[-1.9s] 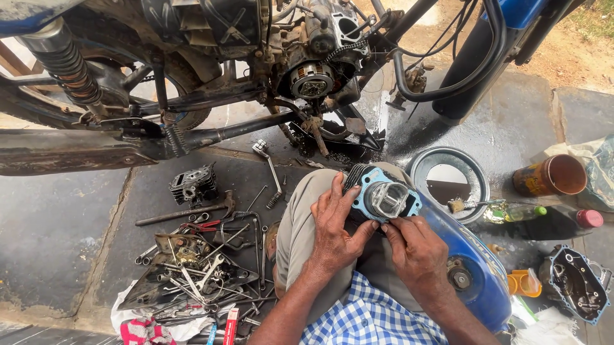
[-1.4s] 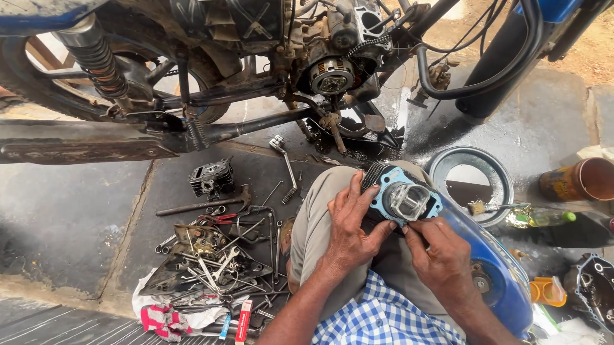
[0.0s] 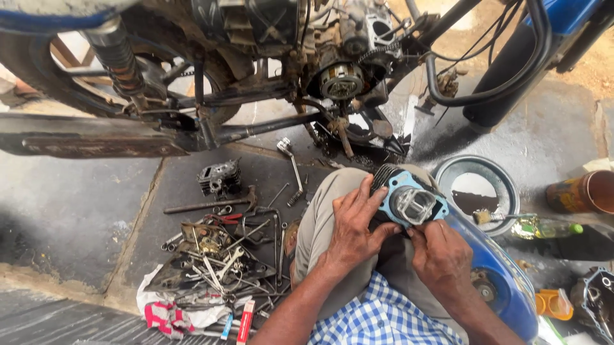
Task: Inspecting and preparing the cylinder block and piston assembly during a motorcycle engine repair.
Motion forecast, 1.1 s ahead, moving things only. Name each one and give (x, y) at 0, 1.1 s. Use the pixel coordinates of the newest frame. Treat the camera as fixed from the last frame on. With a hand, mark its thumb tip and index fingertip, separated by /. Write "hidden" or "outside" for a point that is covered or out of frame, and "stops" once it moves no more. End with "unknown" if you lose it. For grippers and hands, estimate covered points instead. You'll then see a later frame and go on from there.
left hand: (399, 230)/(383, 188) (396, 224)/(371, 181)
right hand: (411, 229)/(419, 231) (436, 226)/(454, 208)

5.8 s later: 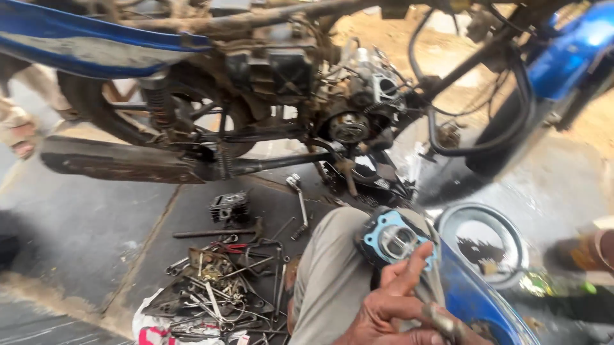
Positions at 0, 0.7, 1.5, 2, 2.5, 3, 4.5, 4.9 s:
finned cylinder block with piston and blue gasket: (395, 242) (416, 245) (407, 243) (407, 242) (407, 243) (408, 245) (416, 236) (410, 233)
open-ended steel wrench: (441, 321) (436, 290) (436, 280) (430, 273) (432, 270) (435, 275) (481, 231) (475, 238)
left hand: (437, 339)/(441, 320) (401, 283)/(395, 213) (401, 283)/(391, 211) (400, 282)/(393, 210) (401, 283)/(396, 211) (399, 281)/(395, 209) (405, 249)/(398, 196) (376, 221)/(371, 193)
right hand: (440, 307)/(431, 303) (452, 304)/(455, 291) (455, 288)/(455, 282) (449, 283)/(453, 278) (448, 281)/(450, 273) (448, 285)/(448, 273) (475, 232)/(458, 232) (470, 243)/(452, 238)

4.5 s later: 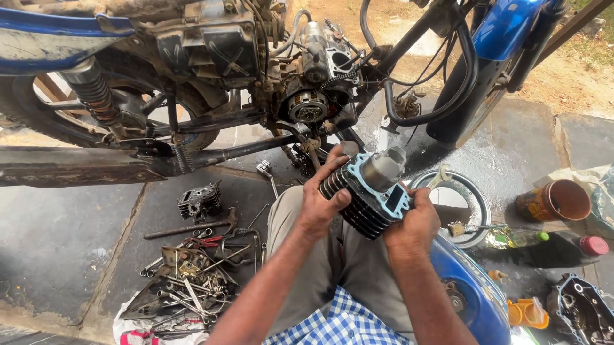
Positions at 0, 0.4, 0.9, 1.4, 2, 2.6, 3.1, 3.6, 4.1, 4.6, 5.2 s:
finned cylinder block with piston and blue gasket: (367, 195) (363, 194) (349, 196) (346, 202) (344, 205) (347, 206) (349, 205) (347, 210) (348, 208) (346, 209) (323, 199)
open-ended steel wrench: (431, 186) (427, 194) (423, 202) (368, 197) (366, 199) (367, 201) (374, 195) (367, 206) (383, 201) (365, 211) (427, 198)
left hand: (355, 207)/(352, 160) (329, 184)/(327, 160) (314, 181)/(332, 173) (313, 185)/(335, 179) (313, 187)/(333, 180) (313, 189)/(336, 181) (316, 192)/(337, 183) (317, 192)/(339, 183) (316, 196)/(338, 184) (316, 193)/(339, 185) (283, 187)/(315, 157)
right hand: (426, 188)/(411, 190) (423, 199)/(407, 196) (427, 220)/(421, 210) (380, 210)/(379, 203) (381, 211)/(379, 203) (381, 214)/(379, 201) (379, 214)/(378, 201) (383, 218)/(379, 205) (380, 217)/(378, 202) (381, 223)/(378, 211) (429, 214)/(424, 205)

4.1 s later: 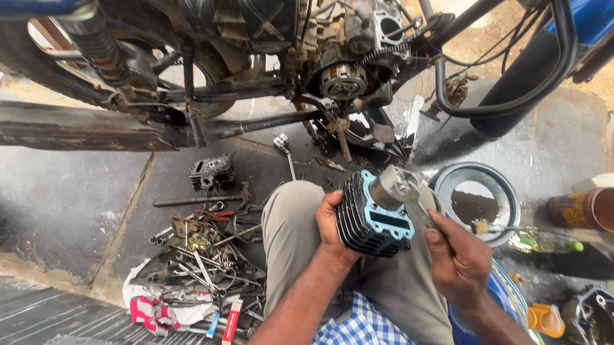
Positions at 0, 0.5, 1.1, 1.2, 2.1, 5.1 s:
finned cylinder block with piston and blue gasket: (374, 212) (372, 213) (352, 206) (323, 205) (280, 231) (539, 219)
open-ended steel wrench: (420, 213) (397, 221) (472, 214) (408, 211) hidden hidden
left hand: (339, 194)/(365, 183) (339, 192)/(367, 185) (306, 188)/(345, 155) (269, 197)/(308, 145) (228, 238)/(245, 181) (487, 223)/(483, 194)
right hand: (415, 231)/(414, 213) (415, 237)/(412, 223) (474, 233)/(467, 220) (424, 225)/(416, 213) (308, 307)/(356, 215) (497, 324)/(556, 248)

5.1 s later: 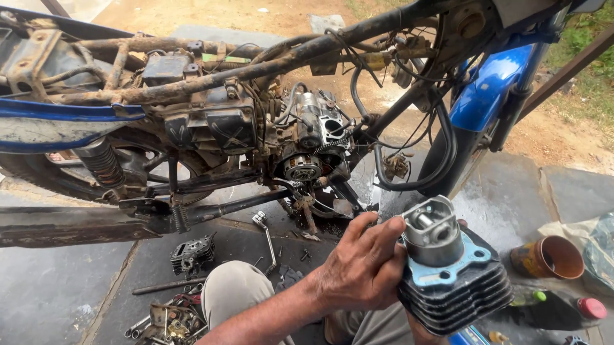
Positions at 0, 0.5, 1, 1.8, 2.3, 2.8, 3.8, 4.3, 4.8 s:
finned cylinder block with piston and blue gasket: (449, 271) (509, 277) (499, 218) (431, 191) (426, 188) (433, 172) (419, 167) (413, 161) (406, 173)
left hand: (410, 277)/(399, 253) (448, 280)/(436, 267) (539, 311)/(541, 257) (332, 170)/(336, 166) (363, 175)/(364, 181) (344, 156)/(356, 153) (370, 160)/(373, 159) (383, 162)/(382, 160) (377, 163)/(381, 152)

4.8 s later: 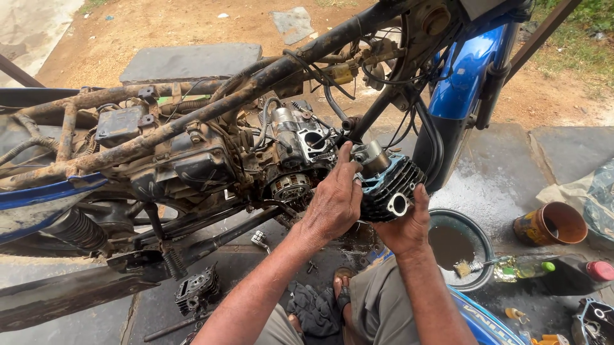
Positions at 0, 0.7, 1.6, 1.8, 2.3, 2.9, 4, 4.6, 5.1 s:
finned cylinder block with piston and blue gasket: (388, 182) (370, 195) (360, 197) (358, 196) (362, 201) (364, 173) (358, 140) (362, 122) (360, 117)
metal timing chain: hidden hidden (325, 166) (324, 167) (321, 170) (318, 172) (307, 167) (309, 152) (310, 150)
left hand: (355, 182)/(356, 169) (371, 217)/(347, 183) (356, 235)/(349, 228) (360, 223)/(358, 214) (360, 256)/(359, 257) (355, 265)/(357, 278) (392, 227)/(395, 234) (419, 197)/(421, 197) (422, 186)/(425, 185)
right hand: (422, 186)/(388, 172) (395, 203)/(376, 197) (387, 210)/(366, 195) (386, 209)/(366, 195) (388, 210)/(371, 198) (378, 183)/(365, 174) (353, 130)/(387, 117) (357, 112)/(378, 89) (352, 107)/(368, 88)

